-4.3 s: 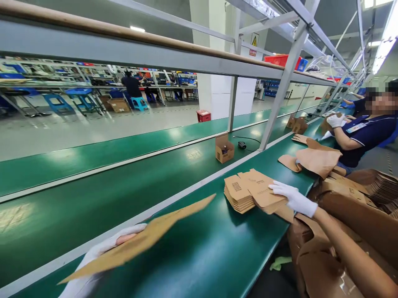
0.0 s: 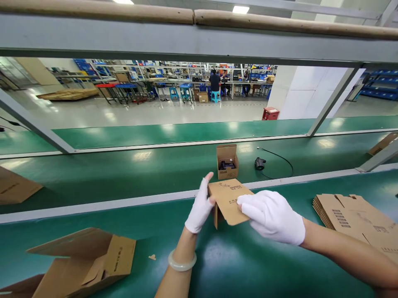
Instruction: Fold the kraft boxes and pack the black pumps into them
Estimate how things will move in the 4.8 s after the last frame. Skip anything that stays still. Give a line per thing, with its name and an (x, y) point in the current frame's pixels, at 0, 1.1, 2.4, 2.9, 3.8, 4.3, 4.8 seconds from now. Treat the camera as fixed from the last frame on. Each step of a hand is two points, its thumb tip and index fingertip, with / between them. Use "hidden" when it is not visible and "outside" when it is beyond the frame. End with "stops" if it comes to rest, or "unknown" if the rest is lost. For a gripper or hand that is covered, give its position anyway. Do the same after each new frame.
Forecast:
kraft box: (229, 201) (194, 201) stops
black pump with cable: (260, 164) hidden (224, 185) (256, 209) (261, 226) (184, 209) (180, 208)
left hand: (219, 194)/(214, 175) (223, 192)/(225, 186) (227, 185)/(228, 177) (255, 222)/(252, 189) (261, 235)/(253, 195) (207, 198)/(190, 183) (236, 230)/(213, 202)

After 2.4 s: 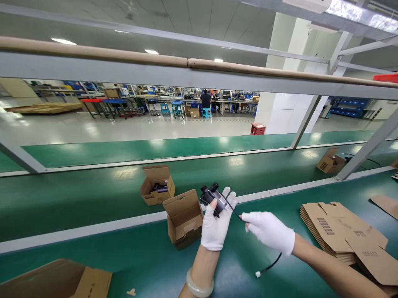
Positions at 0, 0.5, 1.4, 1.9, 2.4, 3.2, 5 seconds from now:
kraft box: (184, 219) (184, 219) (184, 219) (184, 219) (184, 219) (203, 177) (176, 177)
black pump with cable: (213, 199) (239, 216) (243, 230) (182, 218) (172, 226) (196, 180) hidden
left hand: (217, 199)/(218, 191) (242, 233)/(241, 202) (249, 246)/(242, 207) (197, 212)/(180, 198) (224, 241)/(203, 215) (227, 234)/(224, 213) (177, 182)/(173, 180)
right hand: (250, 225)/(241, 223) (255, 212)/(248, 212) (244, 200)/(239, 203) (211, 201)/(206, 198) (187, 219)/(182, 221) (206, 187)/(210, 184) unknown

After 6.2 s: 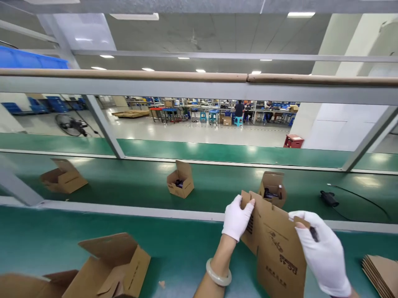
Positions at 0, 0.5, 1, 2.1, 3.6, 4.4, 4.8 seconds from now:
kraft box: (274, 244) (259, 263) (266, 265) (278, 281) (342, 248) stops
black pump with cable: (329, 199) (329, 199) (329, 199) (329, 199) (259, 197) (263, 222) (232, 207)
left hand: (253, 202)/(249, 200) (250, 210)/(256, 224) (267, 272)/(265, 217) (280, 286)/(274, 251) (257, 189)/(258, 192) (252, 239)/(253, 208) (230, 202)/(230, 192)
right hand: (296, 223)/(295, 219) (274, 237)/(274, 226) (267, 268)/(269, 255) (283, 263)/(269, 238) (347, 255)/(332, 238) (271, 208)/(261, 207) (259, 230)/(250, 227)

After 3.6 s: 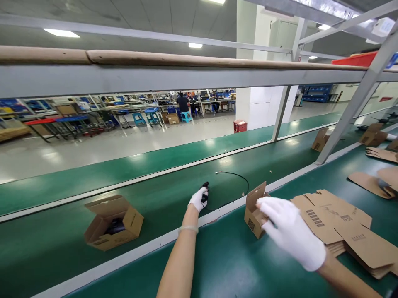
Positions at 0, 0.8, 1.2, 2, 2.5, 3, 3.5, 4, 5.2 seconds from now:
kraft box: (256, 212) (256, 212) (256, 212) (256, 212) (256, 212) (256, 212) (263, 212) hidden (181, 203)
black pump with cable: (204, 195) (139, 267) (125, 249) (154, 277) (175, 273) (202, 256) (265, 210) hidden (182, 206)
left hand: (204, 185)/(207, 188) (160, 273)/(183, 218) (144, 230)/(151, 213) (157, 288)/(182, 219) (209, 270)/(199, 225) (212, 250)/(208, 213) (265, 228)/(244, 208) unknown
right hand: (267, 216)/(257, 207) (186, 218)/(176, 221) (198, 236)/(189, 237) (194, 213)/(188, 217) (208, 232)/(198, 236) (227, 239)/(215, 223) (267, 209)/(264, 205) (274, 194)/(272, 197) (260, 211)/(259, 212)

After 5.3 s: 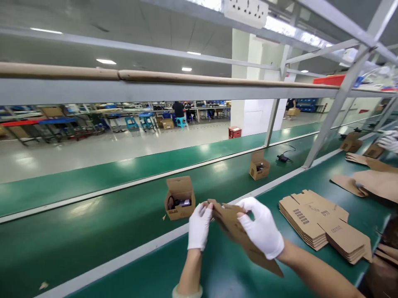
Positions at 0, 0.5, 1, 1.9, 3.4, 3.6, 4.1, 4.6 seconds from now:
kraft box: (243, 233) (217, 247) (220, 253) (230, 256) hidden (242, 239) (244, 245) (244, 245)
left hand: (210, 203)/(207, 201) (198, 211)/(204, 211) (215, 230)/(208, 204) (229, 255)/(223, 236) outside outside (160, 224)/(148, 220) (175, 254)/(167, 248)
right hand: (243, 212)/(243, 213) (222, 228)/(225, 212) (225, 261)/(225, 244) (243, 222)/(229, 208) unknown

